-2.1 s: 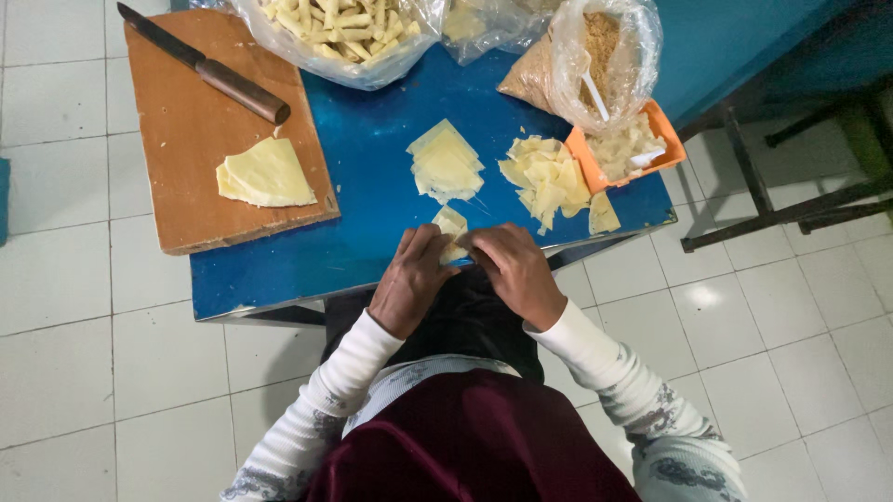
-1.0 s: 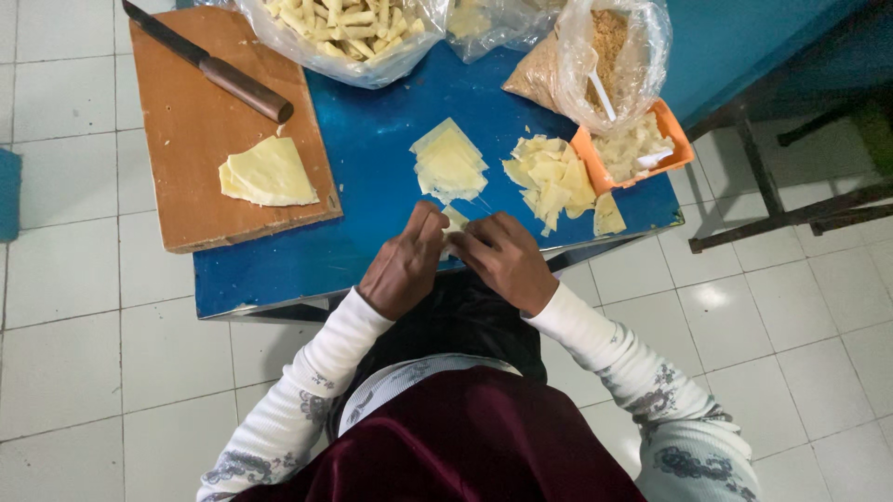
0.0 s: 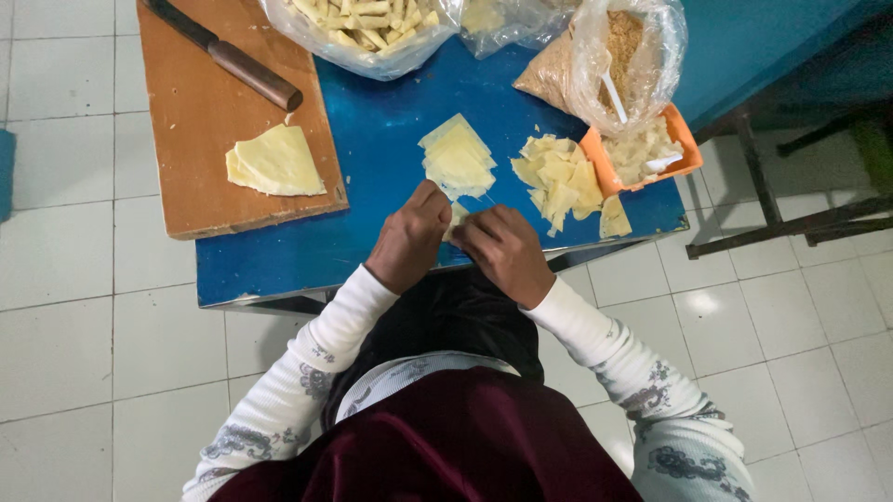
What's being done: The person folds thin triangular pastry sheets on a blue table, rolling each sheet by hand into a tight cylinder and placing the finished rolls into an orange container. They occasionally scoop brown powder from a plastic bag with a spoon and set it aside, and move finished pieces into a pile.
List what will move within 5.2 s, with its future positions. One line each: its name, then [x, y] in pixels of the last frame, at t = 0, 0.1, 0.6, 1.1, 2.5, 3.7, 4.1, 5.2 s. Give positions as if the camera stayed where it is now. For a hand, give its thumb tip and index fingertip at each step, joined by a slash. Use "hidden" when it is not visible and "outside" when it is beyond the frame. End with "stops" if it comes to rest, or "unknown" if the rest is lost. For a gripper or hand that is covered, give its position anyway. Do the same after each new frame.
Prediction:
rolled pastry wrapper: [455, 222] [454, 220] [454, 223] [455, 227] [441, 223] [455, 241] [452, 245] [442, 252]
left hand: [441, 221]/[441, 219] [443, 234]/[444, 225] [447, 234]/[445, 222] [447, 233]/[445, 216] [427, 237]/[427, 191] [451, 252]/[448, 234] [449, 255]/[444, 239] [440, 257]/[434, 243]
right hand: [456, 240]/[461, 230] [456, 236]/[462, 228] [459, 237]/[464, 223] [458, 237]/[462, 220] [462, 227]/[455, 210] [478, 249]/[478, 243] [474, 252]/[475, 232] [453, 259]/[449, 234]

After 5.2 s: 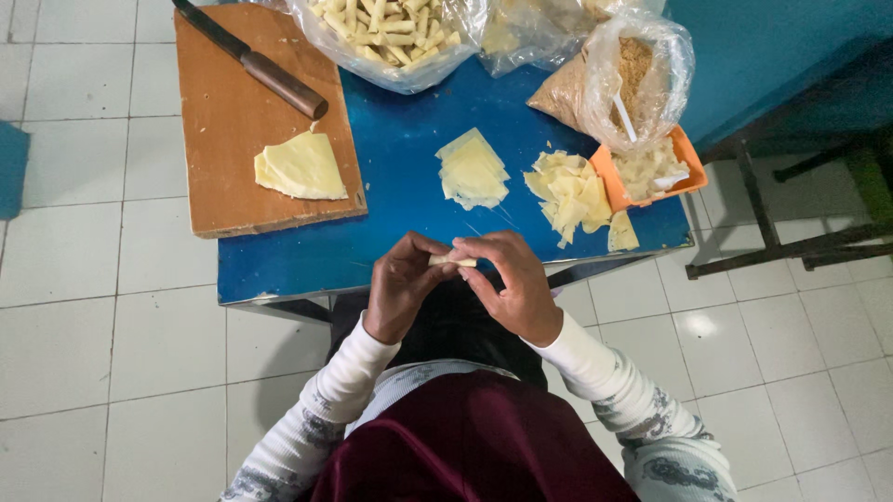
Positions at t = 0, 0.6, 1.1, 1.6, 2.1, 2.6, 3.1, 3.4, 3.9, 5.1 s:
thick folded stack of pastry sheets: [300, 169] [300, 169] [300, 169] [300, 169] [300, 169] [300, 169] [300, 169] [300, 169] [300, 169] [424, 233]
left hand: [449, 266]/[443, 253] [450, 270]/[445, 259] [448, 268]/[449, 254] [459, 267]/[457, 248] [463, 266]/[461, 251] [454, 269]/[450, 254] [451, 279]/[439, 266] [450, 280]/[432, 261] [292, 170]/[239, 148] [409, 224]/[399, 204]
right hand: [462, 268]/[461, 243] [462, 276]/[469, 233] [602, 200]/[614, 177] [612, 214]/[619, 199] [501, 266]/[474, 253] [465, 275]/[465, 235] [464, 283]/[464, 262] [459, 276]/[461, 235] [582, 69]/[605, 13] [512, 231]/[511, 213]

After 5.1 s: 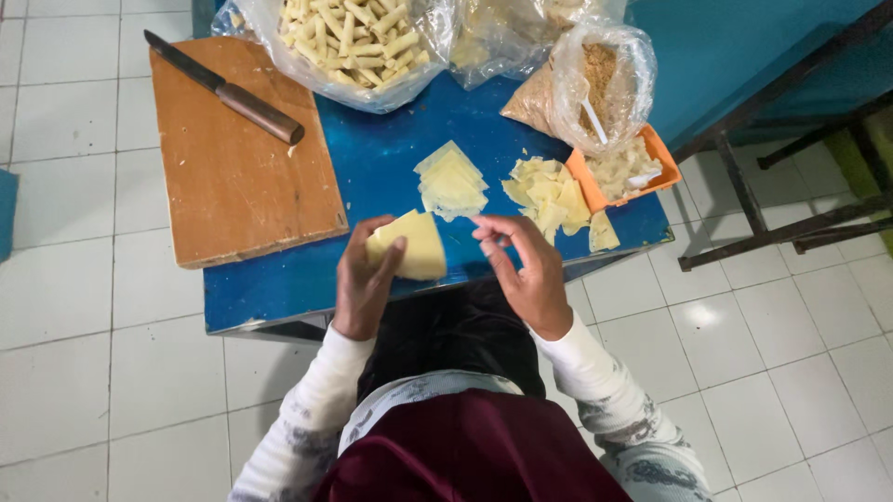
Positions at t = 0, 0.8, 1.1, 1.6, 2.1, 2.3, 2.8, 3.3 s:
thick folded stack of pastry sheets: [409, 247] [265, 188] stops
small pastry scrap: hidden [554, 220] [534, 218] [435, 193] [439, 188] [441, 186] [453, 182] hidden
thin triangular pastry sheet: [451, 184] [451, 184] [451, 184] [451, 184] [451, 184] [451, 184] [456, 184] [455, 243]
left hand: [396, 238]/[385, 219] [396, 219]/[386, 199] [417, 217]/[405, 205] [430, 207]/[416, 197] [431, 209]/[417, 196] [426, 207]/[422, 195] [438, 195]/[428, 171] [433, 232]/[416, 207]
right hand: [497, 238]/[494, 220] [565, 223]/[580, 186] [543, 216]/[556, 174] [452, 193]/[416, 157] [450, 198]/[435, 166] [453, 197]/[441, 168] [473, 189]/[464, 162] [626, 210]/[624, 184]

